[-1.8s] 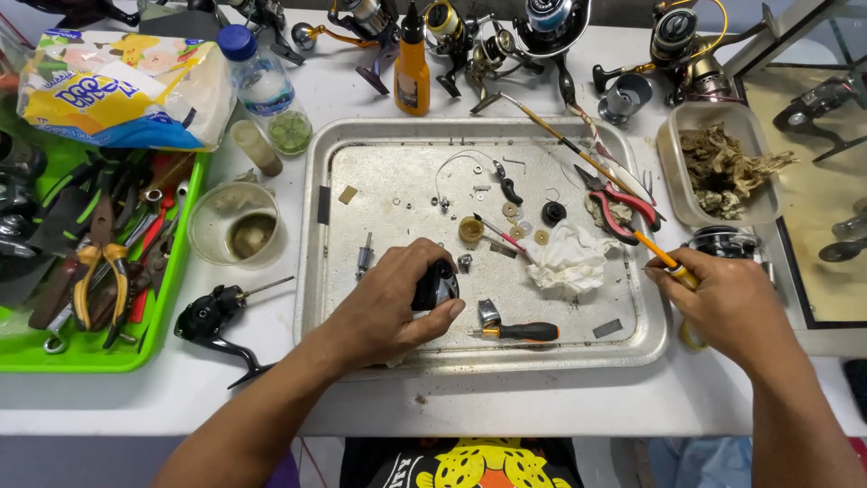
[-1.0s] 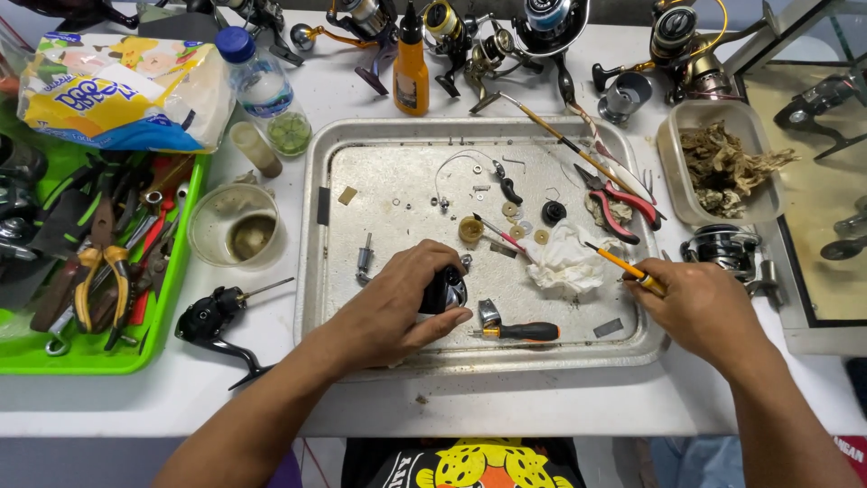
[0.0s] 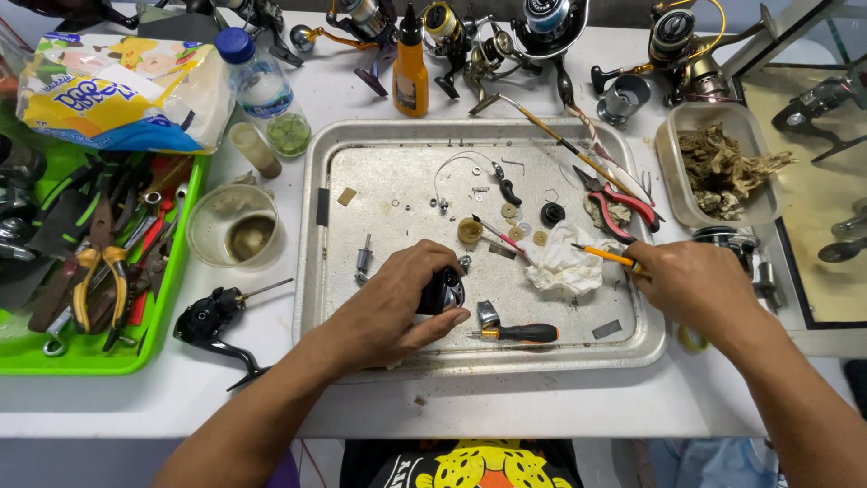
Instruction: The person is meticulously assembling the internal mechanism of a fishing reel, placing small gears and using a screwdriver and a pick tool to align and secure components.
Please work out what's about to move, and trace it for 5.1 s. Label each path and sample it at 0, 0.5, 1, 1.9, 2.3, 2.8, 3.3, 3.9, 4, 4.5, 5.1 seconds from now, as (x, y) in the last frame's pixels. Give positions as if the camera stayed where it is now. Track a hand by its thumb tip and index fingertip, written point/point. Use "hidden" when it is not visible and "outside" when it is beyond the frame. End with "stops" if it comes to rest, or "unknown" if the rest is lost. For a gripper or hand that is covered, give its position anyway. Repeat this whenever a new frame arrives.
black fishing reel body: (442, 291) (441, 290) (441, 293) (441, 304) (464, 341) (456, 347) (460, 364) (454, 362) (455, 361) (425, 340) (413, 324)
yellow-orange screwdriver: (634, 264) (627, 264) (625, 263) (661, 259) (580, 294) (549, 317) (562, 328) (557, 332) (557, 333) (546, 291) (530, 290)
left hand: (463, 314)/(461, 270) (463, 314)/(458, 267) (464, 316)/(462, 271) (460, 326)/(468, 299) (483, 369)/(515, 331) (475, 375)/(509, 333) (475, 399)/(518, 347) (469, 394)/(512, 353) (469, 393)/(511, 353) (440, 367)/(489, 319) (432, 349)/(476, 302)
right hand: (640, 274)/(638, 268) (637, 277)/(642, 270) (627, 281)/(642, 265) (639, 268)/(642, 251) (533, 299)/(537, 289) (511, 322)/(513, 309) (530, 339)/(518, 323) (522, 344)/(518, 332) (524, 340)/(520, 335) (548, 300)/(512, 274) (522, 285)/(482, 261)

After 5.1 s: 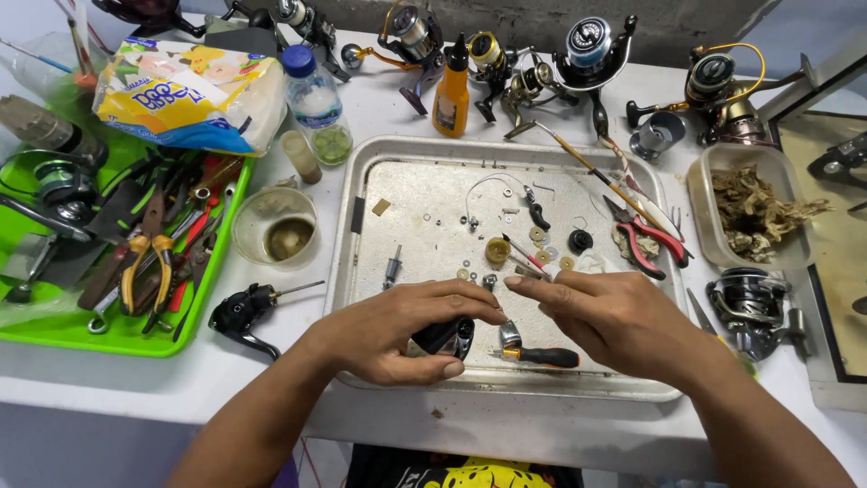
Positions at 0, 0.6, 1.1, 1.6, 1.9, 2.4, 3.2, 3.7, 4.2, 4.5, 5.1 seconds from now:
black fishing reel body: (444, 338) (443, 344) (448, 349) (452, 352) (453, 352) (457, 356) (455, 353) (438, 302) (436, 296) stops
left hand: (462, 364)/(506, 322) (458, 371)/(504, 333) (462, 377)/(507, 337) (466, 380)/(506, 341) (467, 380)/(507, 341) (469, 382)/(506, 342) (468, 379)/(508, 342) (454, 324)/(464, 283) (450, 319)/(453, 277) stops
right hand: (549, 310)/(513, 282) (547, 328)/(530, 303) (545, 331)/(522, 319) (549, 333)/(522, 323) (548, 335)/(520, 322) (545, 339)/(521, 326) (547, 345)/(515, 329) (532, 261)/(511, 254) (518, 253)/(499, 250) (517, 256)/(507, 255) (527, 247)/(517, 250)

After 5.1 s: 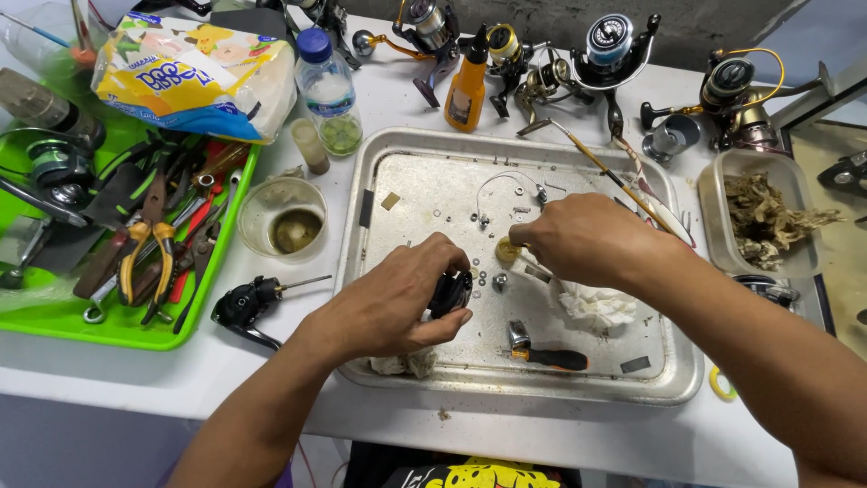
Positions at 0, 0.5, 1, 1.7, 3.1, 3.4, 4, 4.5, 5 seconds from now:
black fishing reel body: (451, 291) (453, 281) (456, 282) (462, 289) (475, 296) (456, 275) (449, 288) (444, 269) (444, 278)
yellow-orange screwdriver: hidden hidden hidden (503, 292) (499, 298) (583, 349) (497, 448) (578, 261) (579, 275)
left hand: (464, 318)/(464, 272) (478, 306)/(472, 263) (479, 305)/(472, 263) (481, 306)/(471, 260) (486, 304)/(486, 269) (493, 306)/(498, 286) (473, 314)/(473, 268) (466, 284)/(477, 251) (469, 298)/(476, 270)
right hand: (541, 247)/(529, 249) (530, 306)/(499, 291) (519, 303)/(491, 283) (509, 300)/(530, 296) (501, 303)/(506, 312) (507, 308)/(523, 335) (497, 469)/(476, 462) (597, 306)/(580, 253) (604, 297)/(600, 264)

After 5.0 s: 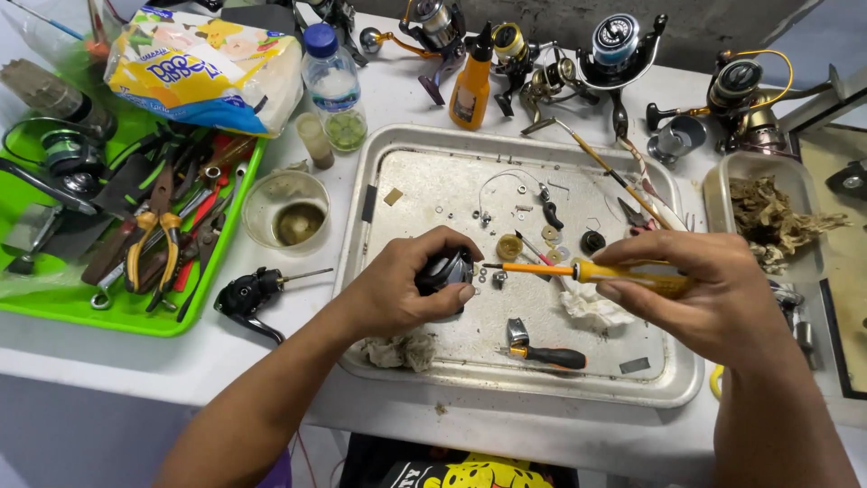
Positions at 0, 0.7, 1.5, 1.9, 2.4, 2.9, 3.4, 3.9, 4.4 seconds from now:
black fishing reel body: (444, 271) (448, 275) (447, 280) (442, 273) (439, 279) (442, 283) stops
yellow-orange screwdriver: (578, 271) (568, 282) (552, 295) (543, 288) (530, 298) (530, 307) (524, 308) (521, 312) (508, 300)
left hand: (469, 292)/(477, 264) (470, 296)/(473, 261) (466, 303)/(466, 264) (458, 290)/(457, 253) (452, 289)/(448, 259) (453, 287)/(451, 261) (459, 292)/(456, 268) (459, 290)/(461, 264) (460, 281)/(458, 258)
right hand: (603, 294)/(601, 261) (590, 301)/(588, 274) (567, 308)/(569, 299) (547, 318)/(547, 277) (529, 322)/(532, 285) (531, 313)/(520, 298) (532, 313)/(515, 302) (531, 317)/(523, 327) (519, 321)/(510, 291)

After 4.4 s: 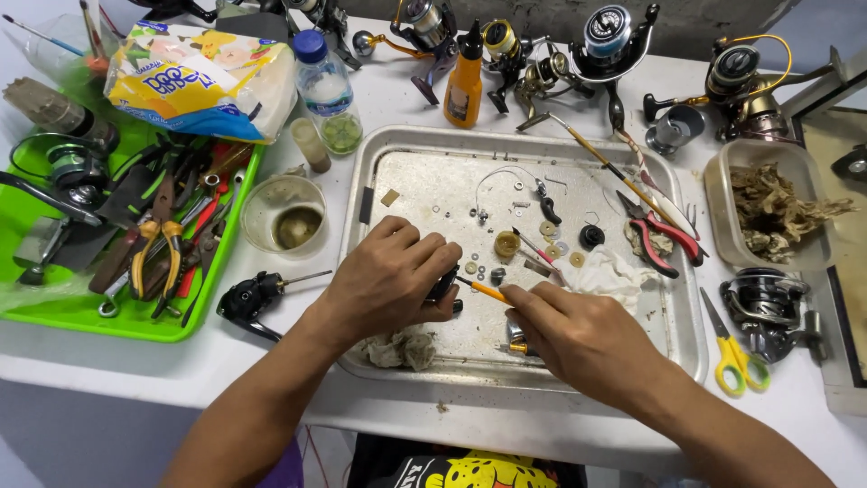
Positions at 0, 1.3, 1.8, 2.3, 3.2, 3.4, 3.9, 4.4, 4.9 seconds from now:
black fishing reel body: (440, 285) (422, 229) (411, 217) (406, 216) (418, 228) (434, 242) (487, 282) (470, 270) (465, 263)
yellow-orange screwdriver: (503, 297) (595, 231) (689, 206) (673, 302) (749, 284) (730, 296) (682, 319) (707, 273) (674, 307)
left hand: (453, 279)/(451, 256) (433, 235)/(430, 180) (428, 234)/(412, 168) (424, 231)/(406, 161) (431, 252)/(424, 171) (443, 273)/(444, 186) (491, 322)/(480, 212) (479, 311)/(464, 203) (473, 303)/(457, 192)
right hand: (514, 318)/(504, 287) (586, 253)/(570, 234) (657, 222)/(647, 220) (665, 321)/(662, 294) (712, 313)/(708, 303) (686, 317)/(683, 313) (610, 331)/(621, 320) (663, 293)/(668, 277) (672, 326)/(676, 318)

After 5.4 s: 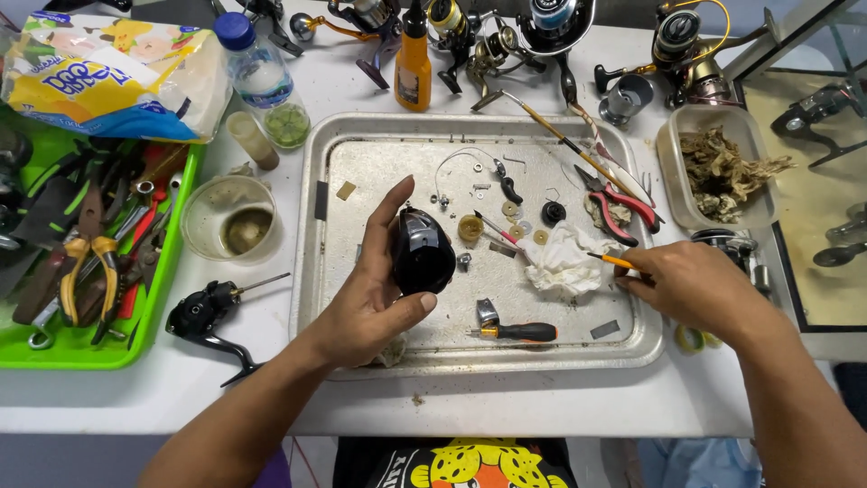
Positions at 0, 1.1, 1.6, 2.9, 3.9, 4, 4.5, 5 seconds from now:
black fishing reel body: (421, 252) (448, 302) (444, 312) (426, 305) (424, 305) (425, 305) (412, 291) (417, 290)
yellow-orange screwdriver: (625, 264) (537, 263) (526, 278) (551, 294) (549, 298) (550, 300) (509, 298) (502, 289)
left hand: (434, 296)/(405, 181) (463, 290)/(481, 262) (464, 284)/(479, 281) (445, 290)/(461, 288) (449, 293)/(461, 290) (451, 294)/(461, 291) (436, 271)/(451, 270) (436, 270)/(453, 276)
right hand: (625, 286)/(620, 268) (491, 282)/(491, 272) (477, 295)/(476, 287) (523, 290)/(472, 283) (531, 294)/(475, 287) (527, 300)/(475, 288) (527, 305)/(513, 290) (506, 344)/(516, 330)

